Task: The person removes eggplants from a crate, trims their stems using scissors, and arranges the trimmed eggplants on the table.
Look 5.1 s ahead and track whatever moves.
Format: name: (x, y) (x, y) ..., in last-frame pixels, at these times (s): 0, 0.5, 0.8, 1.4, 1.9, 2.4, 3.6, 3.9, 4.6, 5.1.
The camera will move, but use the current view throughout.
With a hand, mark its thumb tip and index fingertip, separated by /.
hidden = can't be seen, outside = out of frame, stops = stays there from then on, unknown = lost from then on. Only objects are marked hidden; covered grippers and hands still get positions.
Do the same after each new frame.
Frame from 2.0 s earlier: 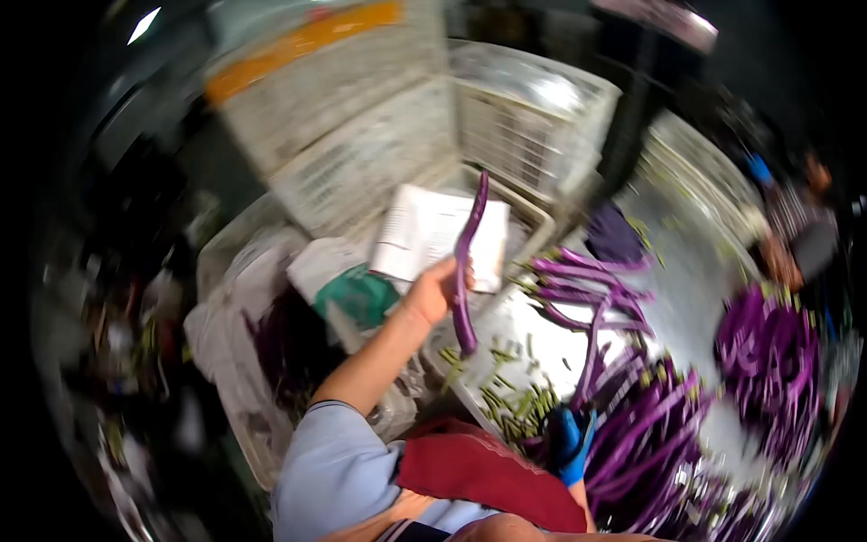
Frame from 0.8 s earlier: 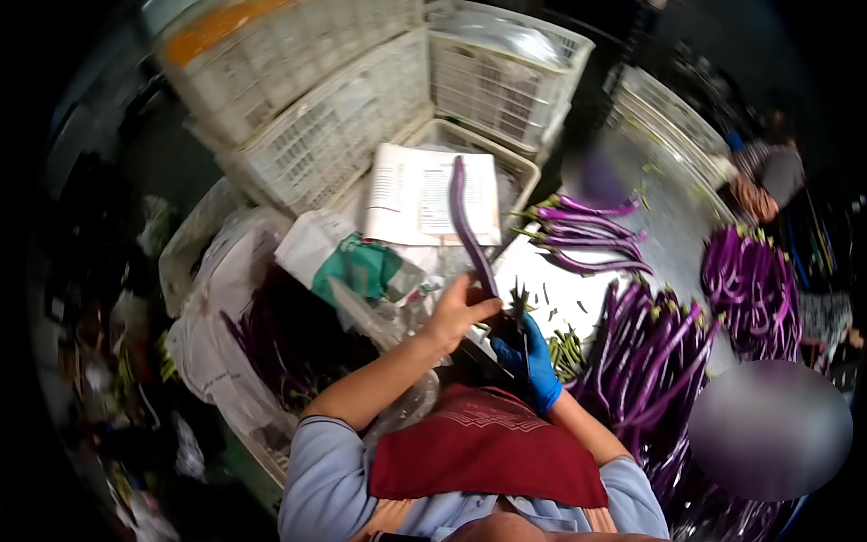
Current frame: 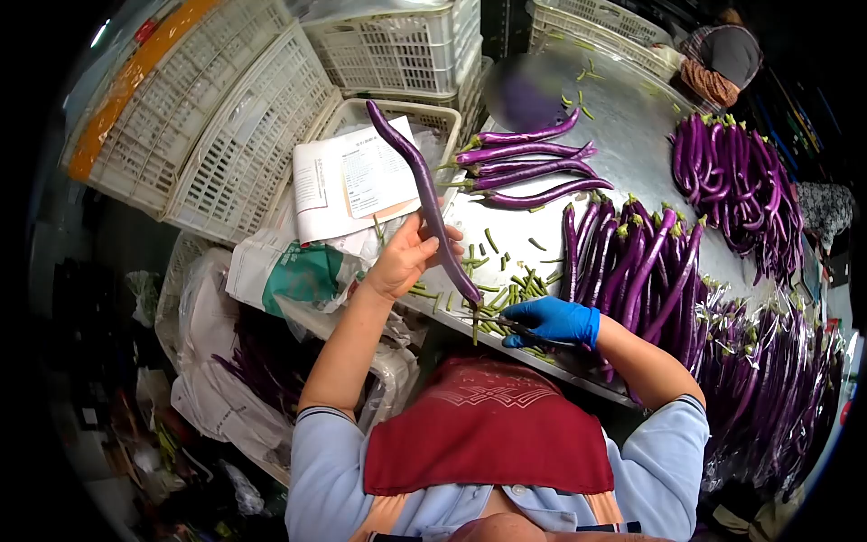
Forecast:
black scissors: (522, 329) (536, 355) (538, 354) (532, 350) (516, 340) (448, 330) (433, 342) (423, 343) (437, 336) (454, 329)
long wavy purple eggplant: (428, 201) (495, 187) (524, 194) (645, 264) hidden hidden hidden hidden hidden hidden
left hand: (438, 238)/(441, 203) (494, 233)/(509, 206) (514, 196)/(527, 214) (640, 295)/(665, 286) (341, 268)/(347, 263) (367, 398)/(365, 393) (384, 392)/(385, 384) (395, 405)/(398, 398) (363, 395)/(365, 387) (317, 374)/(315, 356)
right hand: (505, 344)/(504, 321) (523, 363)/(527, 354) (527, 361)/(526, 349) (525, 356)/(525, 346) (500, 347)/(501, 328) (447, 347)/(442, 338) (428, 355)/(427, 345) (427, 358)/(429, 350) (432, 356)/(433, 346) (442, 343)/(442, 334)

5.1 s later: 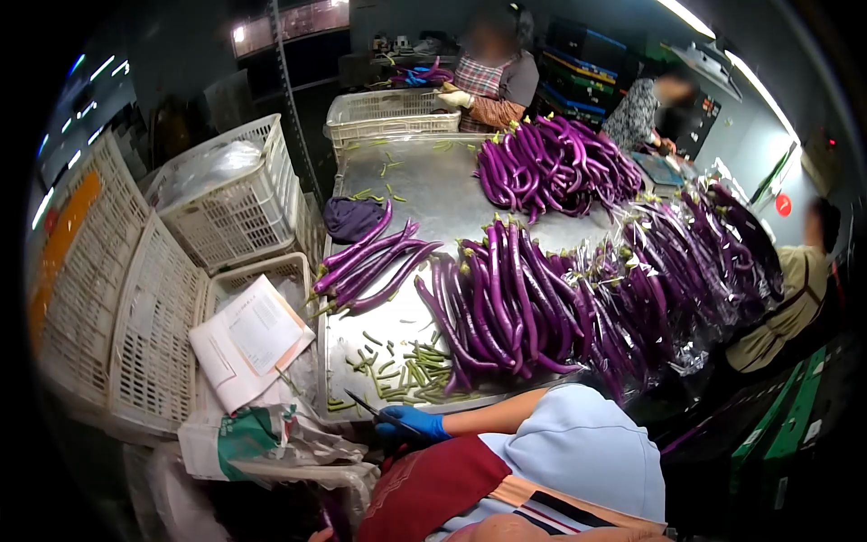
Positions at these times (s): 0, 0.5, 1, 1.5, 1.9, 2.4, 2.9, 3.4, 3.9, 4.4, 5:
black scissors: (379, 415) (392, 381) (397, 368) (479, 310) (468, 345) (450, 351) (436, 367) (445, 337) (437, 325) (439, 308) (438, 322)
long purple eggplant: hidden hidden hidden (464, 312) (431, 303) (398, 310) (395, 307) (363, 295) (353, 285) (385, 306) (388, 288)
thick purple eggplant: hidden hidden hidden (461, 313) (442, 315) (417, 320) (410, 327) (377, 305) (363, 284) (381, 304) (397, 288)
thin dark purple eggplant: hidden hidden hidden hidden hidden (383, 300) (408, 275) stops
left hand: (298, 508)/(289, 497) (255, 460)/(239, 438) (284, 467)/(267, 436) (431, 320)/(455, 291) (407, 337)/(420, 306) (401, 327)/(409, 330) (403, 327)/(402, 329) (364, 298)/(385, 285) (347, 295)/(382, 276) (380, 315)/(401, 304) (392, 301)/(393, 293)
right hand: (376, 430)/(374, 425) (384, 389)/(379, 388) (393, 371)/(383, 380) (464, 324)/(443, 311) (446, 339)/(434, 325) (424, 350)/(417, 342) (419, 366)/(424, 347) (427, 338)/(430, 317) (425, 328)/(418, 314) (450, 296)/(421, 313) (415, 330)/(405, 316)

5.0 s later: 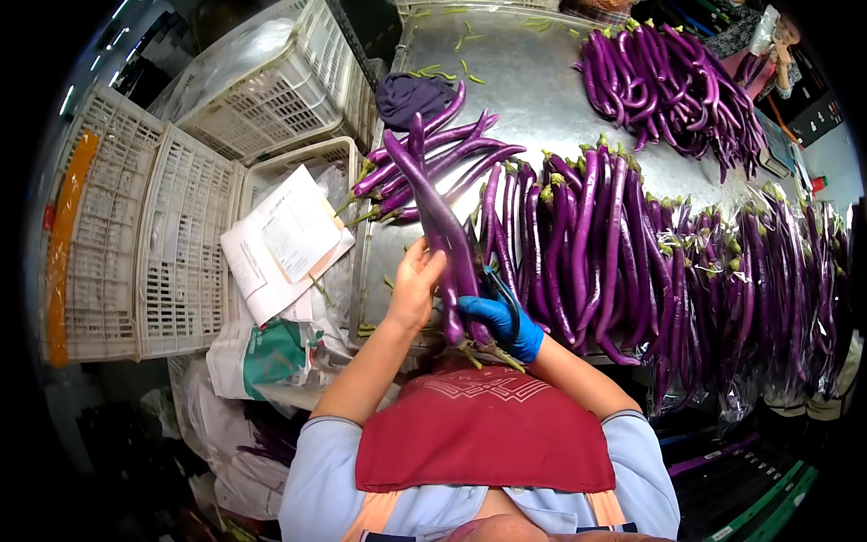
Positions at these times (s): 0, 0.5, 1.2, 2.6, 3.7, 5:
black scissors: (496, 291) (544, 297) (508, 285) (486, 342) (512, 303) (500, 343)
long purple eggplant: (433, 244) (404, 164) (445, 147) stops
thick purple eggplant: (450, 230) (521, 210) (476, 215) (416, 221) (384, 224) (390, 237)
thin dark purple eggplant: (457, 270) (457, 270) (457, 270) (457, 270) (381, 269) (392, 220)
left hand: (440, 250)/(445, 232) (404, 180)/(411, 167) (490, 227)/(485, 208) (434, 228)/(423, 231) (393, 232)/(404, 213) (393, 235)/(412, 237)
right hand: (462, 302)/(455, 270) (512, 296)/(505, 281) (481, 276)/(486, 248) (482, 352)/(489, 344) (495, 314)/(492, 293) (485, 357)/(483, 328)

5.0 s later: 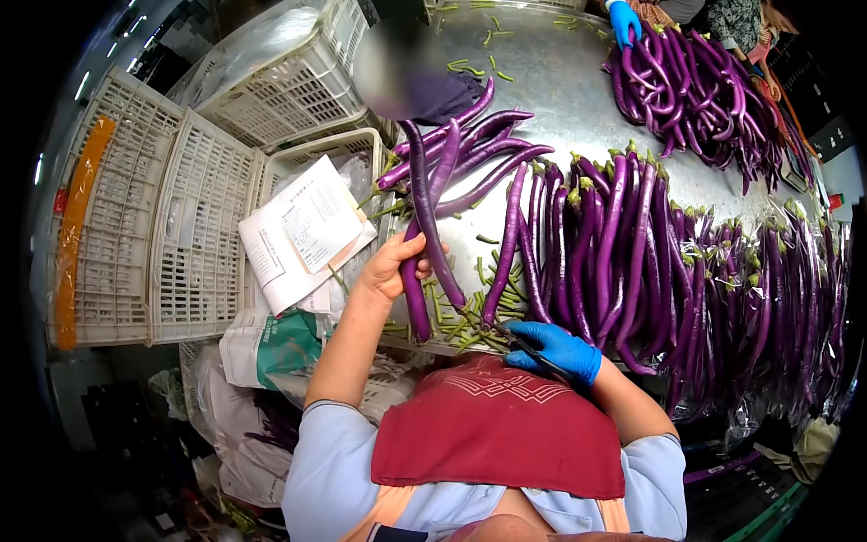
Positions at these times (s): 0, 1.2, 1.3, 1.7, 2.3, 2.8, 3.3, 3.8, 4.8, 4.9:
black scissors: (522, 347) (558, 329) (551, 327) (505, 299) (508, 305) (499, 300) (494, 314) (480, 312) (478, 296) (487, 279)
thick purple eggplant: (416, 233) (485, 241) (463, 230) (425, 226) (420, 236) (414, 237) (366, 218) (326, 231) (382, 220) (399, 211)
thin dark purple eggplant: (425, 220) (502, 237) (482, 226) (441, 209) (434, 217) (424, 214) (368, 198) (324, 211) (381, 194) (406, 186)
light purple eggplant: (508, 244) (514, 245) (497, 239) (468, 219) (461, 216) (452, 220) (424, 246) (397, 260) (424, 224) (448, 196)
left hand: (420, 232)/(439, 235) (504, 253)/(510, 245) (481, 246)/(493, 237) (448, 247)/(472, 224) (460, 261)/(469, 240) (461, 266)/(460, 246) (407, 227)/(406, 207) (365, 232)/(353, 217) (413, 220)/(404, 204) (427, 218)/(421, 202)
right hand: (506, 360)/(505, 330) (553, 336)/(548, 320) (547, 337)/(543, 319) (490, 318)/(495, 286) (483, 324)/(492, 290) (476, 324)/(486, 289) (477, 339)/(477, 302) (464, 338)/(460, 304) (452, 312)/(451, 282) (451, 286)/(455, 258)

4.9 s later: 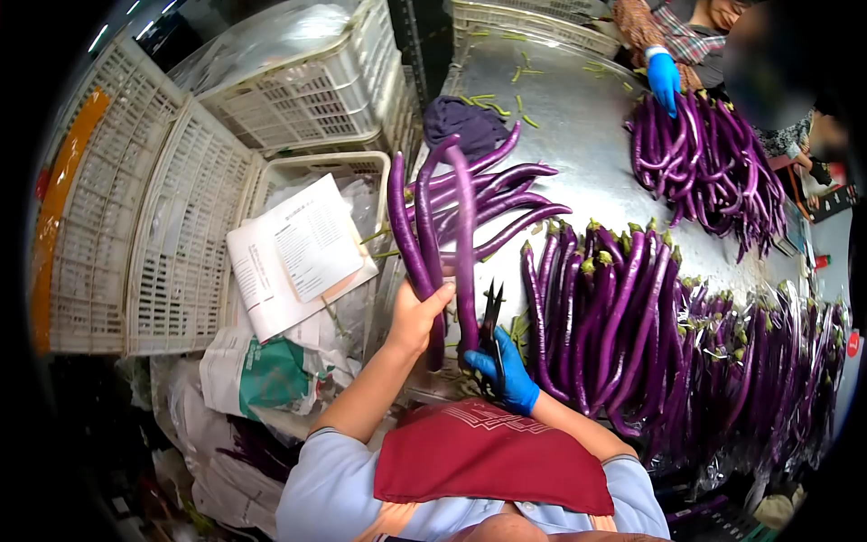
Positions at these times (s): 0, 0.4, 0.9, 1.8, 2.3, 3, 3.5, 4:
black scissors: (493, 339) (477, 256) (498, 353) (468, 370) stops
thick purple eggplant: (413, 262) (365, 261) (388, 274) (499, 304) (570, 305) (549, 326) hidden hidden
thin dark purple eggplant: (428, 241) (373, 231) (398, 256) (520, 310) (605, 342) hidden hidden hidden
light purple eggplant: (465, 251) (487, 204) (494, 212) stops
bunch of purple eggplants: (603, 322) (603, 322) (603, 322) (603, 322) (603, 322) (598, 322) (610, 328) (626, 321)
left hand: (452, 285)/(445, 264) (391, 264)/(394, 253) (399, 266)/(410, 247) (480, 330)/(485, 311) (591, 321)/(624, 314) (553, 308)/(529, 292) (585, 306)/(577, 300) (612, 315)/(597, 299)
right hand: (466, 354)/(471, 324) (457, 270)/(463, 250) (482, 368)/(476, 351) (502, 368)/(493, 344) (603, 396)/(618, 348) (677, 336)/(666, 324) (696, 326)/(665, 323) (687, 328)/(658, 325)

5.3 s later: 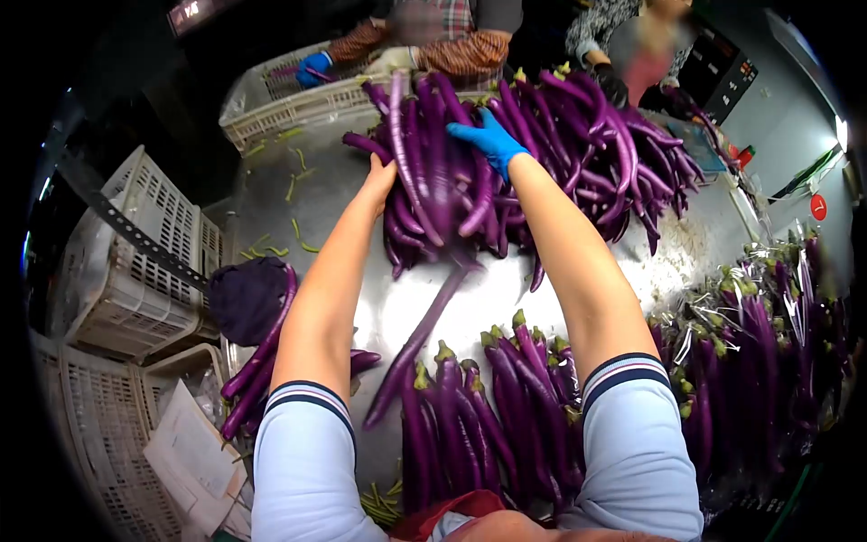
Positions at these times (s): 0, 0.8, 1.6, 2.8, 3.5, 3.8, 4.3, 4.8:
bunch of purple eggplants: (433, 163) (443, 189) (411, 219) stops
long green-stemmed purple eggplant: (415, 341) (415, 341) (373, 415) (424, 444) (439, 439) (437, 396) hidden hidden
bunch of purple eggplants: (488, 420) (488, 420) (478, 445) (493, 446) (495, 452) (512, 415) (469, 160) (469, 163)
left hand: (402, 154)/(386, 153) (398, 251)/(385, 213) (381, 436)/(362, 404) (450, 458)/(453, 448) (468, 459)/(486, 451) (485, 406)/(508, 401) (432, 141)/(420, 124) (387, 162)/(378, 153)
right hand: (454, 121)/(464, 112) (499, 190)/(506, 162) (534, 414)/(544, 403) (539, 408)/(528, 395) (529, 435)/(505, 429) (557, 368)/(514, 369) (464, 121)/(480, 106) (523, 163)/(531, 138)

